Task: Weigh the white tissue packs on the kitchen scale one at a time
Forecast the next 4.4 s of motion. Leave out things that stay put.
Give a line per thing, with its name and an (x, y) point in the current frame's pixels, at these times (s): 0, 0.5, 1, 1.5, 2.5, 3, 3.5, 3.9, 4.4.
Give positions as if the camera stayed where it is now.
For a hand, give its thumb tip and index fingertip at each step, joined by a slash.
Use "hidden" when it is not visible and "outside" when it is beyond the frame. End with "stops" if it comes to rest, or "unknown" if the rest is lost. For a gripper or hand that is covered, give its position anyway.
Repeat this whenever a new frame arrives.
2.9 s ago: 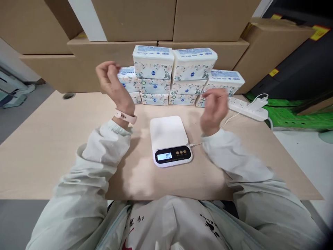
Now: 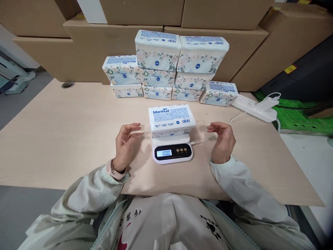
white floral tissue pack: (172, 120) (172, 120) (172, 120) (162, 117) (114, 46) stops
white floral tissue pack: (219, 94) (219, 94) (219, 94) (219, 94) (219, 94) (213, 99) (219, 105) (183, 110) (171, 123)
left hand: (139, 135)/(136, 129) (140, 135)/(137, 129) (141, 135)/(139, 130) (149, 134)/(149, 122) (144, 58)/(146, 53) (197, 104)/(197, 99) unknown
right hand: (228, 128)/(211, 125) (224, 129)/(207, 127) (221, 129)/(201, 127) (180, 135)/(181, 111) (232, 87)/(223, 87) (216, 86)/(210, 92) (250, 92)/(235, 97) (218, 116)/(203, 101) (217, 128)/(215, 115)

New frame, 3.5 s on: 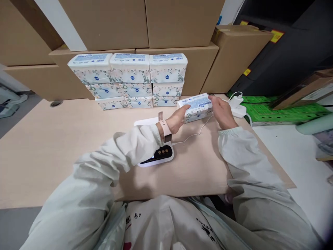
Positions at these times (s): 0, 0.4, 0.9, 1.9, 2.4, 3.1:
white floral tissue pack: (195, 108) (152, 116) (150, 128) stops
right hand: (213, 95)/(205, 100) (176, 117)/(168, 106) (185, 128)/(184, 117) (187, 127)/(187, 123) (187, 127)/(186, 124) (186, 127)/(185, 125)

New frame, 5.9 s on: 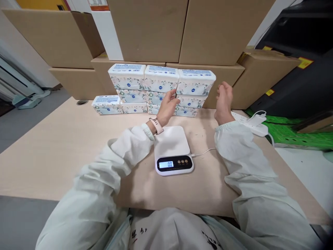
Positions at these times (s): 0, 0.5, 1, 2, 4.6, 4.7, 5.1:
white floral tissue pack: (196, 82) (203, 84) (174, 131) (101, 92) stops
white floral tissue pack: (190, 101) (190, 101) (190, 101) (190, 101) (197, 97) (197, 97) (181, 127)
left hand: (178, 100)/(177, 90) (189, 99)/(187, 87) (159, 150)/(159, 140) (150, 146)/(151, 137) (184, 109)/(182, 96) unknown
right hand: (223, 83)/(220, 81) (225, 81)/(220, 72) (194, 138)/(191, 123) (205, 139)/(197, 133) unknown

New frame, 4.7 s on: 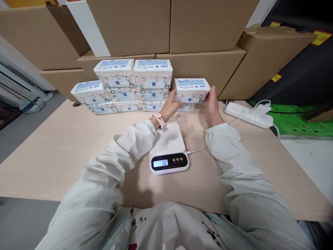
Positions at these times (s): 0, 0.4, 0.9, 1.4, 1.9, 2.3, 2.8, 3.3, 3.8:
white floral tissue pack: (192, 91) (171, 126) (167, 133) stops
right hand: (214, 87)/(202, 85) (186, 144)/(191, 121) (204, 140)/(198, 130) (200, 139)/(193, 130) (201, 143)/(194, 131) (200, 139)/(193, 129) (200, 138)/(193, 130) (211, 130)/(199, 127) (230, 126)/(215, 130)

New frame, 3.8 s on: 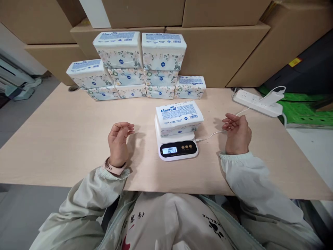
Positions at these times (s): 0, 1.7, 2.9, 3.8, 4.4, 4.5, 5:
white floral tissue pack: (190, 87) (190, 87) (191, 94) (175, 118) stops
left hand: (129, 127)/(127, 126) (39, 54)/(39, 37) (174, 100)/(184, 93) (127, 123)/(127, 114) (126, 125)/(128, 118) (126, 125)/(129, 119) (129, 124)/(136, 125)
right hand: (244, 112)/(227, 117) (198, 91)/(197, 85) (228, 91)/(201, 82) (235, 125)/(234, 113) (235, 125)/(232, 114) (234, 125)/(230, 114) (237, 125)/(222, 130)

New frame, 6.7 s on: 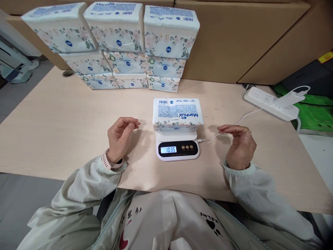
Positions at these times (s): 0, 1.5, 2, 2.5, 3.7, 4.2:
white floral tissue pack: (177, 115) (93, 98) stops
white floral tissue pack: (171, 32) (171, 32) (171, 32) (180, 66) (180, 120) (180, 120)
left hand: (135, 121)/(136, 122) (81, 89)/(82, 92) (146, 47)/(142, 30) (162, 95)/(164, 59) (141, 122)/(143, 118) (142, 122)/(144, 119)
right hand: (249, 131)/(225, 133) (87, 105)/(99, 96) (222, 27)/(201, 36) (212, 68)/(198, 50) (222, 130)/(216, 116) (220, 130)/(215, 116)

